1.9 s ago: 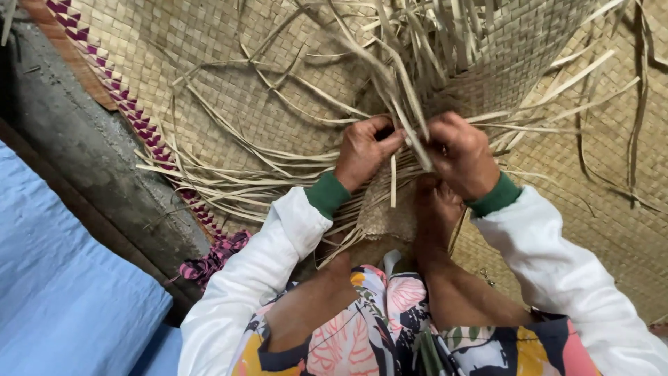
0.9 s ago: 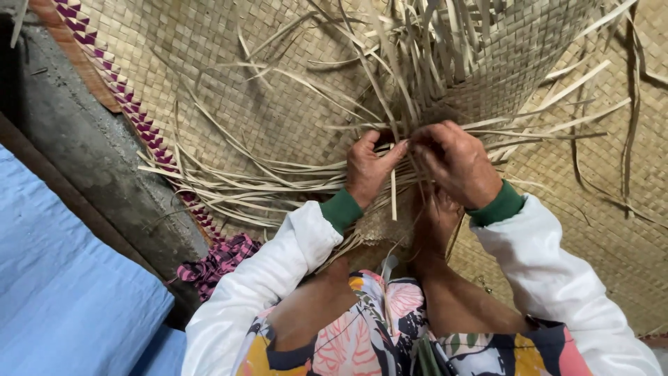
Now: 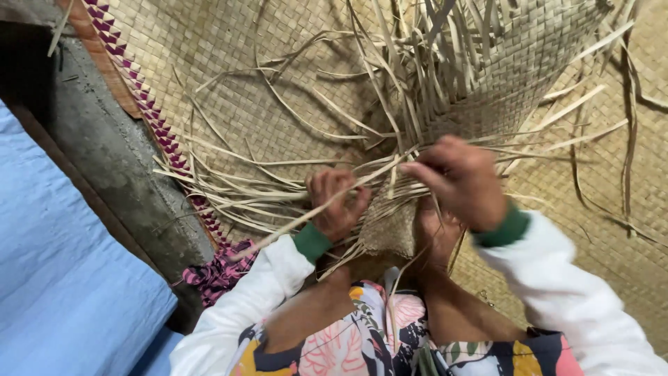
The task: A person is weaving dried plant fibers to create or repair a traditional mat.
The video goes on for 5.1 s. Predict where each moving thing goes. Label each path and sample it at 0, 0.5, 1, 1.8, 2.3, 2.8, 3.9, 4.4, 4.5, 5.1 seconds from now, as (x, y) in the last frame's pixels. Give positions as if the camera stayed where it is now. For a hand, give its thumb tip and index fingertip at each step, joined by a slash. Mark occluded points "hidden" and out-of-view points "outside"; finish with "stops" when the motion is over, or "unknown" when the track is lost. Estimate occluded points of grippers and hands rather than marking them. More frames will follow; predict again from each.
left hand: (367, 189)/(357, 186) (394, 153)/(385, 140) (391, 148)/(391, 150) (401, 153)/(394, 159) (402, 151)/(402, 145) (408, 150)/(405, 146) (408, 139)/(402, 153) (414, 148)/(410, 139) (415, 148)/(405, 135) (402, 206)/(396, 204)
right hand: (409, 170)/(424, 169) (394, 169)/(404, 174) (422, 148)/(437, 156) (415, 139)/(415, 143) (420, 126)/(407, 132) (418, 141)/(416, 131) (428, 164)/(426, 166) (423, 152)/(420, 132) (425, 153)/(427, 139) (406, 170)/(420, 170)

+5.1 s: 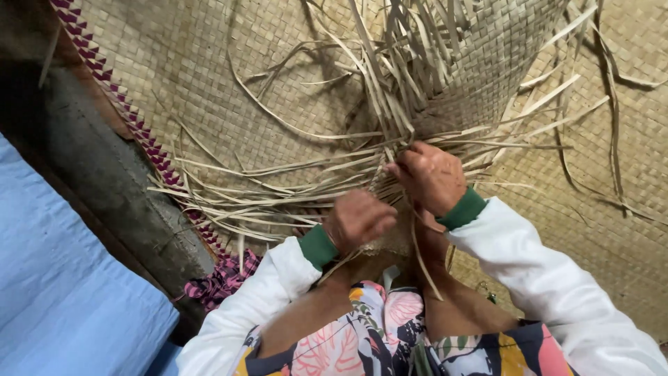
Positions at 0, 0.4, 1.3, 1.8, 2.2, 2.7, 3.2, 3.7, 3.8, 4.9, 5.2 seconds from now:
left hand: (392, 204)/(386, 202) (387, 143)/(376, 136) (389, 147)/(387, 146) (387, 149)/(387, 146) (394, 148)/(397, 146) (394, 145)/(391, 144) (404, 148)/(393, 155) (400, 136)/(398, 149) (400, 135)/(397, 152) (370, 97)/(375, 116) (232, 145)/(195, 170)
right hand: (393, 169)/(407, 167) (423, 133)/(411, 124) (439, 125)/(446, 128) (402, 138)/(402, 139) (404, 138)/(402, 139) (423, 148)/(406, 127) (399, 124)/(396, 125) (421, 155)/(417, 153) (423, 155)/(418, 155) (399, 162)/(418, 162) (401, 157)/(412, 154)

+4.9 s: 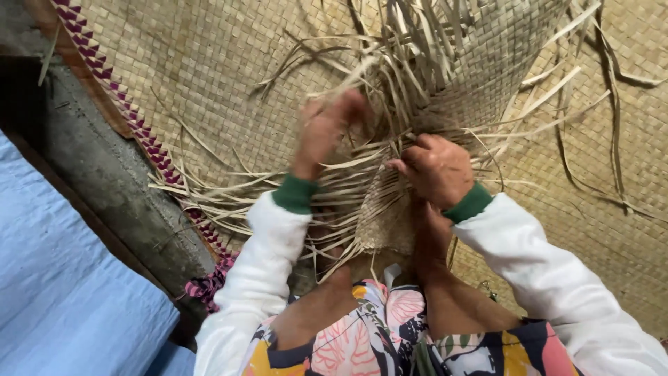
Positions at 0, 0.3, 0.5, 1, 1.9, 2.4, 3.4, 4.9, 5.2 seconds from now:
left hand: (362, 99)/(369, 118) (225, 149)/(188, 175) (389, 140)/(375, 127) (387, 145)/(382, 142) (382, 142)/(391, 139) (387, 148)/(390, 141) (394, 141)/(391, 138) (406, 136)/(400, 132) (405, 138)/(400, 133)
right hand: (393, 164)/(412, 162) (396, 158)/(406, 155) (400, 155)/(411, 155) (441, 126)/(453, 127) (403, 149)/(402, 149) (400, 141)/(399, 141) (404, 126)/(404, 125) (414, 137)/(404, 123) (413, 136)/(412, 129)

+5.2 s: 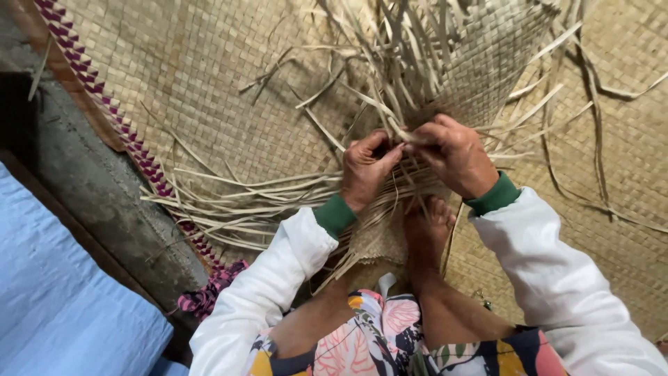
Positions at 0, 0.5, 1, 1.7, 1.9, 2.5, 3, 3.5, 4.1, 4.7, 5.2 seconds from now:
partly woven straw mat with loose strands: (423, 125) (434, 125) (462, 131) (435, 108) (438, 125) (427, 127) (418, 126) (421, 127) (426, 127) stops
left hand: (403, 146)/(398, 141) (412, 141)/(397, 140) (340, 145)/(348, 135) (388, 119)/(375, 124) (376, 147)/(365, 143) (385, 180)/(393, 185) (374, 140)/(369, 140) (384, 148)/(383, 147) (393, 147)/(387, 147) (391, 148)/(396, 141) (394, 152)/(389, 155)
right hand: (411, 144)/(410, 136) (355, 256)/(330, 239) (506, 245)/(495, 232) (411, 110)/(403, 104) (401, 184)/(405, 176) (395, 192)/(398, 175) (462, 88)/(461, 84) (390, 162)/(405, 165) (439, 133)/(430, 137) (407, 146)/(403, 152) (406, 124)/(404, 127)

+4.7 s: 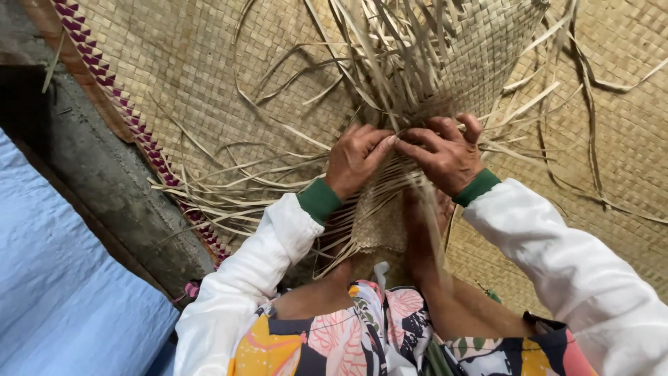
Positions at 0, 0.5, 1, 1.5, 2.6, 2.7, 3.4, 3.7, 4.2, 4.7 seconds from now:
left hand: (389, 140)/(394, 134) (392, 144)/(388, 148) (398, 139)/(397, 140) (410, 139)/(399, 139) (409, 128)/(400, 127) (413, 129)/(402, 128) (410, 133)/(398, 122) (415, 137)/(405, 120) (414, 140)/(398, 139) (412, 141)/(402, 131)
right hand: (405, 138)/(401, 144) (403, 115)/(402, 119) (412, 134)/(410, 135) (412, 114)/(406, 115) (431, 141)/(428, 145) (435, 135)/(431, 138) (438, 139)/(433, 146) (433, 132)/(424, 131) (425, 121)/(416, 122) (433, 121)/(429, 120)

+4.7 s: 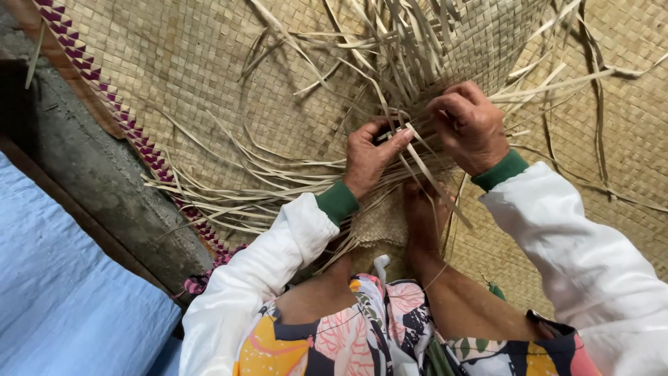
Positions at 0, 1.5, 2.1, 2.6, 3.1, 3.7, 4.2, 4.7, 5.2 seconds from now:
left hand: (412, 134)/(401, 123) (404, 132)/(391, 127) (384, 125)/(384, 120) (388, 127)/(385, 125) (393, 131)/(391, 131) (393, 130)/(399, 125) (397, 127)/(401, 127) (389, 132)/(394, 118) (384, 132)/(390, 118)
right hand: (433, 112)/(429, 112) (357, 210)/(333, 186) (397, 148)/(416, 149) (418, 114)/(436, 121) (518, 66)/(520, 74) (410, 131)/(409, 132) (427, 131)/(408, 119) (421, 114)/(408, 113) (403, 98)/(405, 99)

